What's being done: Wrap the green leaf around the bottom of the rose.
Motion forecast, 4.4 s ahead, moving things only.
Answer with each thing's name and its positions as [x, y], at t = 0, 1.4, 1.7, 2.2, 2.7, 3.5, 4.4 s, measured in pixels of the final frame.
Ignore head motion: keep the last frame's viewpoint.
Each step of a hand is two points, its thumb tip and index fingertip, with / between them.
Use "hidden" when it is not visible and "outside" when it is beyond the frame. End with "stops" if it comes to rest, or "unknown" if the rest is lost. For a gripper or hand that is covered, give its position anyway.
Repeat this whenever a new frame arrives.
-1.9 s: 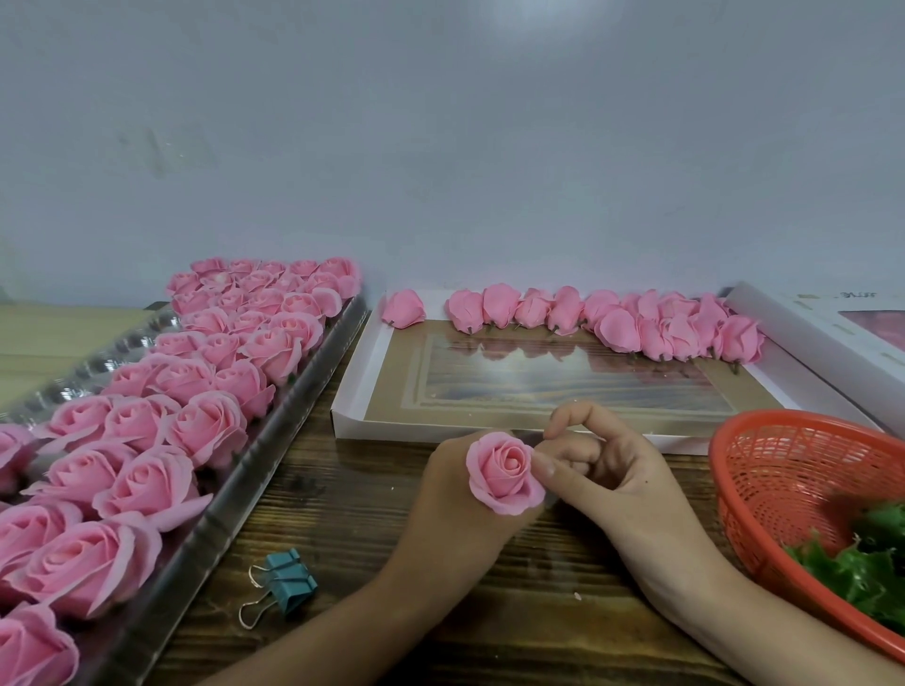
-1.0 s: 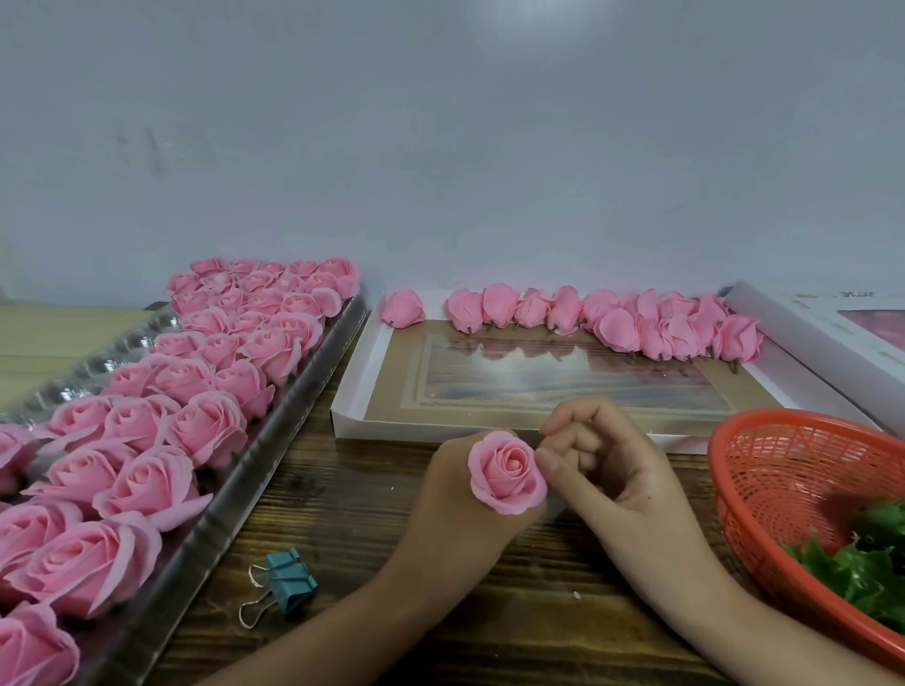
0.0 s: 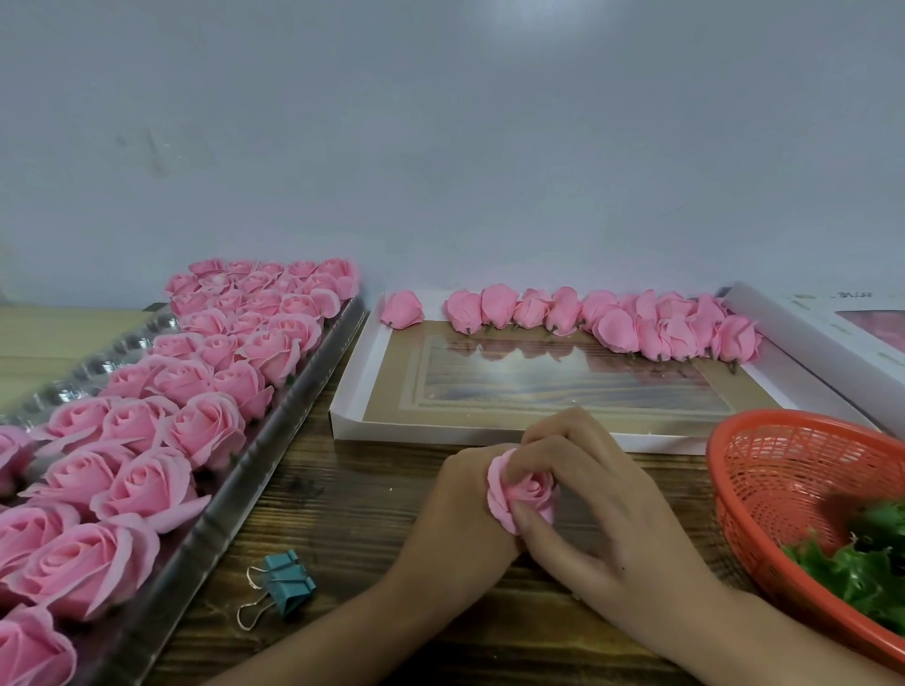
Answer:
open pink rose: [519, 489] [505, 473] [502, 471] [505, 472] [508, 471] [519, 484] [520, 483]
left hand: [520, 495]/[522, 478] [543, 499]/[532, 466] [535, 492]/[514, 458] [542, 503]/[510, 448] [548, 486]/[538, 487] [518, 504]/[532, 480] [552, 511]/[531, 471]
right hand: [511, 496]/[506, 491] [563, 448]/[561, 447] [563, 443]/[549, 453] [535, 460]/[529, 437] [534, 453]/[525, 440] [508, 491]/[491, 464] [562, 445]/[544, 418]

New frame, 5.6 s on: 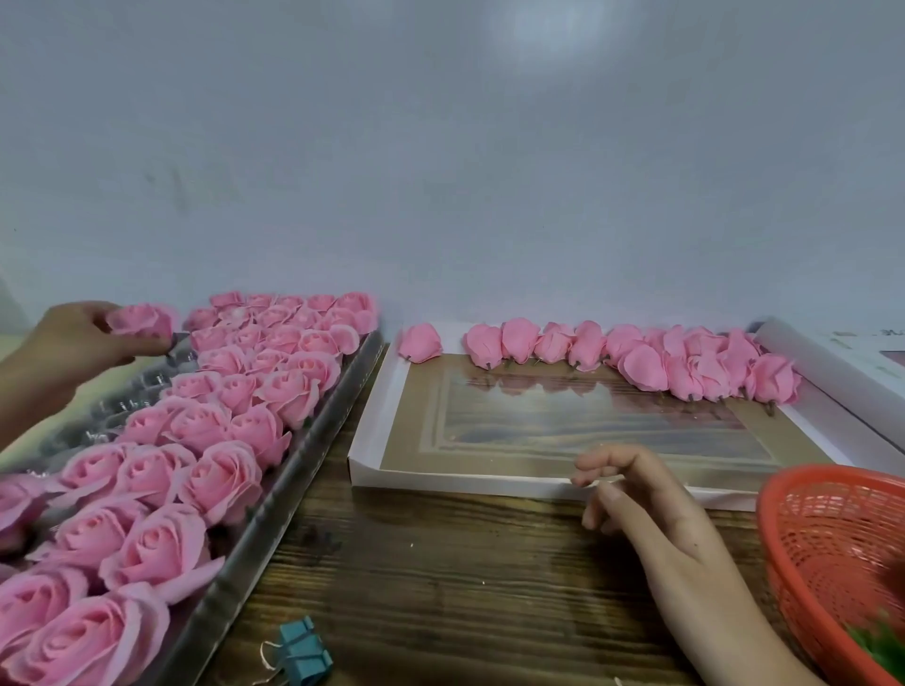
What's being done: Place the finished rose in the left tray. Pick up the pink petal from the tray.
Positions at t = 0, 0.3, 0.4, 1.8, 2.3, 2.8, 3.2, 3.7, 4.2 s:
open pink rose: [140, 322] [168, 334] [170, 335] [172, 347] stops
pink rosebud: [484, 345] [484, 345] [484, 345] [484, 345] [484, 345] [484, 345] [484, 345] [484, 345] [466, 352]
left hand: [174, 347]/[156, 332] [189, 359]/[172, 342] [188, 362]/[173, 341] [427, 485]/[476, 485] unknown
right hand: [603, 490]/[574, 471] [597, 489]/[567, 478] [589, 490]/[567, 481] [576, 504]/[566, 509] [581, 518]/[552, 518] [556, 549]/[545, 519] [670, 394]/[674, 400] [513, 355]/[515, 356] [484, 363]/[479, 362]

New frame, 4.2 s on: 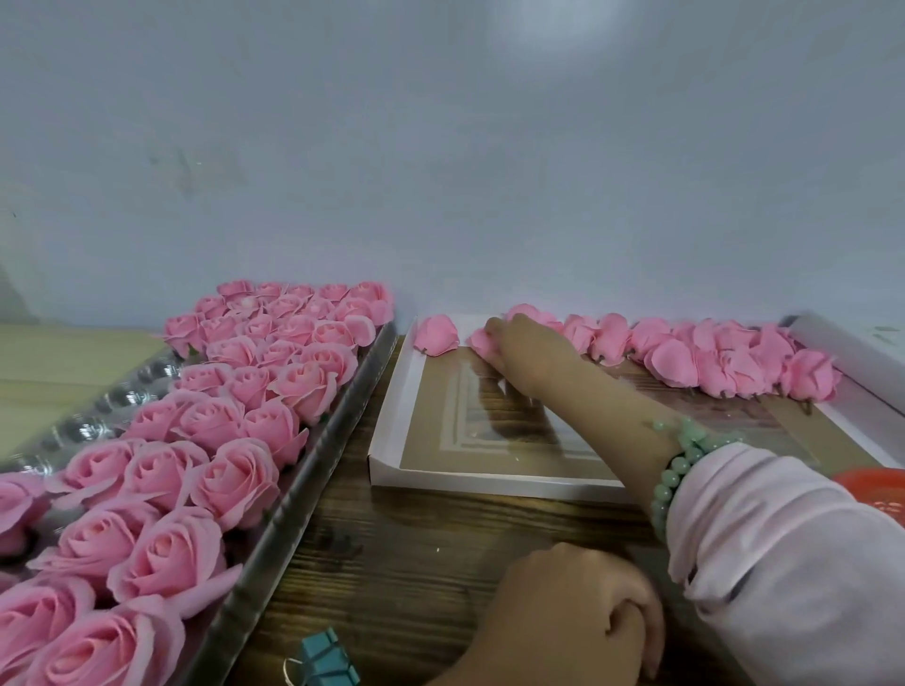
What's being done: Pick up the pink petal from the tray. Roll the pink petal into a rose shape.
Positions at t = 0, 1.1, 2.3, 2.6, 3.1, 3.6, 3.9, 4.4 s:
pink rosebud: [485, 345] [572, 404] [571, 492] [582, 497] [611, 478] [596, 472] [580, 465] [602, 479]
left hand: [643, 602]/[694, 618] [574, 549]/[634, 600] [586, 539]/[609, 517] [585, 524]/[616, 497] [573, 510]/[592, 465] [575, 475]/[563, 436] [564, 464]/[565, 437] [591, 494]/[589, 461]
right hand: [504, 357]/[498, 355] [540, 426]/[555, 404] [557, 525]/[559, 484] [542, 529]/[553, 476] [589, 489]/[582, 462] [591, 503]/[611, 428] [579, 499]/[600, 485] [603, 492]/[597, 487]

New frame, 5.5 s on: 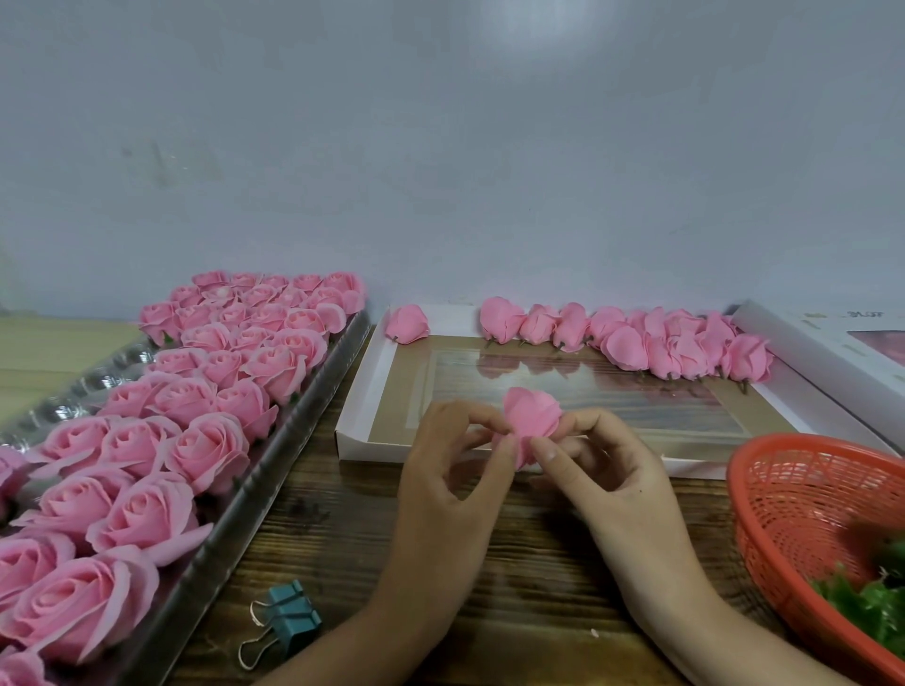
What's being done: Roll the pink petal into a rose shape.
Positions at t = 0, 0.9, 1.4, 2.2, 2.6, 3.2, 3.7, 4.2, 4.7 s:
pink rosebud: [530, 421] [528, 428] [529, 429] [513, 426] stops
left hand: [520, 441]/[520, 439] [535, 456]/[519, 437] [533, 451]/[516, 437] [537, 454]/[499, 417] [532, 457]/[500, 421] [534, 453]/[519, 408] [518, 442]/[499, 397] [520, 449]/[500, 403] [533, 450]/[513, 403]
right hand: [538, 449]/[540, 448] [533, 448]/[544, 461] [545, 445]/[541, 455] [538, 453]/[535, 446] [533, 455]/[533, 453] [535, 456]/[546, 424] [532, 447]/[541, 441] [532, 452]/[535, 454] [542, 443]/[536, 443]

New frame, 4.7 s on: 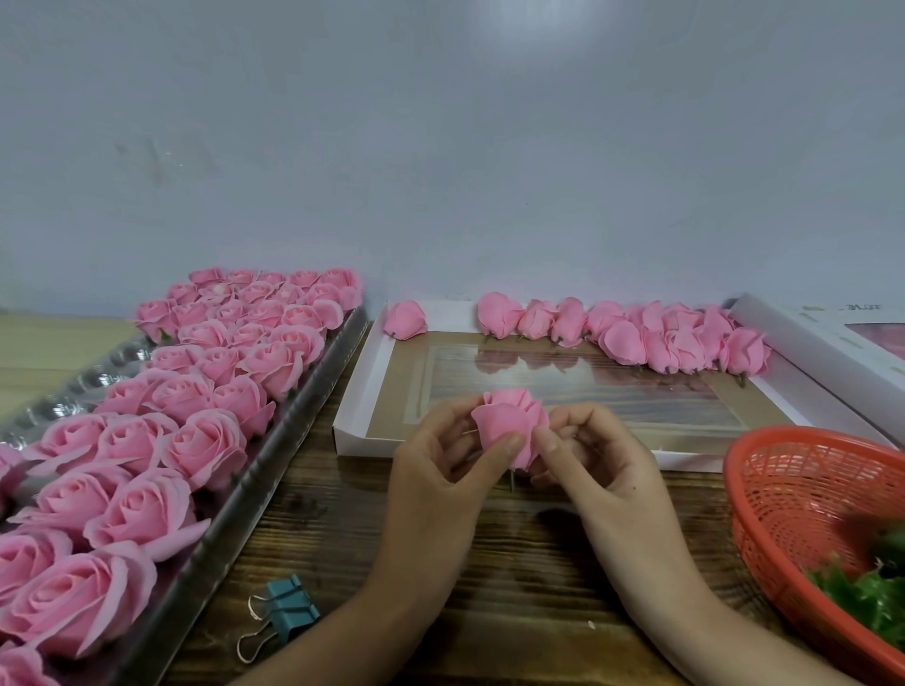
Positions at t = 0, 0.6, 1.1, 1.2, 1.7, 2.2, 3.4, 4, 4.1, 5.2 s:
pink rosebud: [509, 426] [503, 430] [497, 425] [495, 425] [498, 420] [504, 422] [521, 434] [521, 433] [521, 436] [540, 420]
wooden toothpick: hidden hidden hidden hidden [542, 447] hidden [576, 457] [569, 436] [569, 439] hidden
left hand: [529, 444]/[510, 398] [523, 446]/[508, 402] [521, 440]/[523, 398] [521, 440]/[521, 401] [505, 426]/[513, 400] [514, 433]/[529, 424] [536, 458]/[515, 435] [518, 438]/[521, 435] [517, 441]/[512, 426] [572, 471]/[520, 411]
right hand: [539, 437]/[533, 437] [530, 442]/[532, 450] [551, 433]/[518, 442] [549, 437]/[513, 444] [548, 430]/[558, 405] [537, 437]/[539, 441] [526, 454]/[526, 439] [531, 447]/[513, 426] [529, 447]/[507, 423] [553, 427]/[536, 408]

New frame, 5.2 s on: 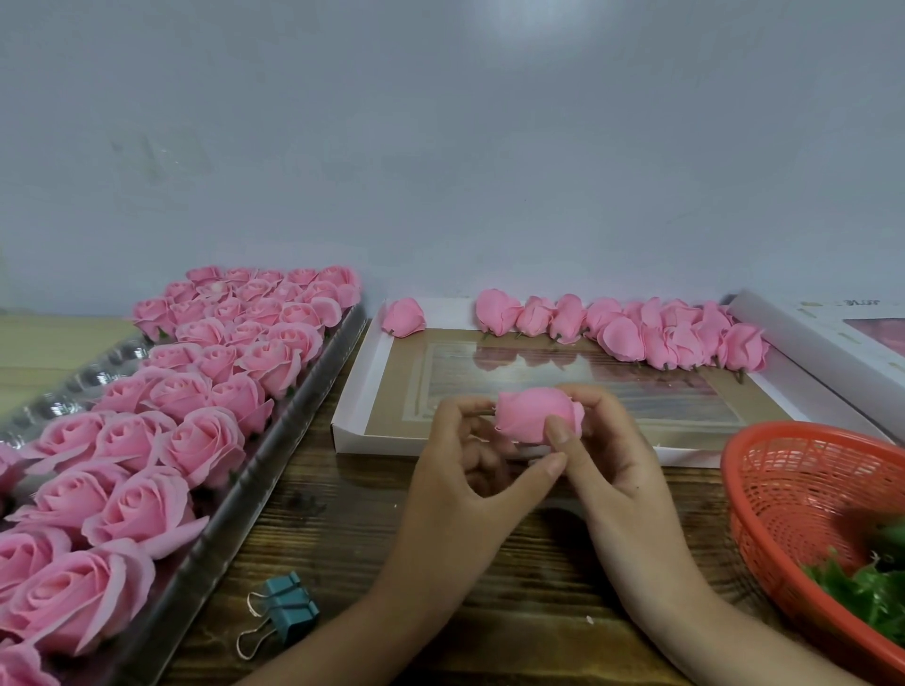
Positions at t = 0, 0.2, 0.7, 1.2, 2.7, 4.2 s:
pink rosebud: [537, 416] [534, 417] [518, 462] [509, 466] [520, 447] [504, 470]
left hand: [569, 466]/[518, 407] [551, 481]/[535, 447] [554, 485]/[550, 450] [555, 481]/[561, 441] [543, 480]/[543, 430] [554, 483]/[553, 479]
right hand: [551, 423]/[534, 404] [543, 416]/[534, 404] [526, 454]/[508, 447] [515, 482]/[498, 428] [507, 443]/[518, 418] [512, 485]/[502, 449]

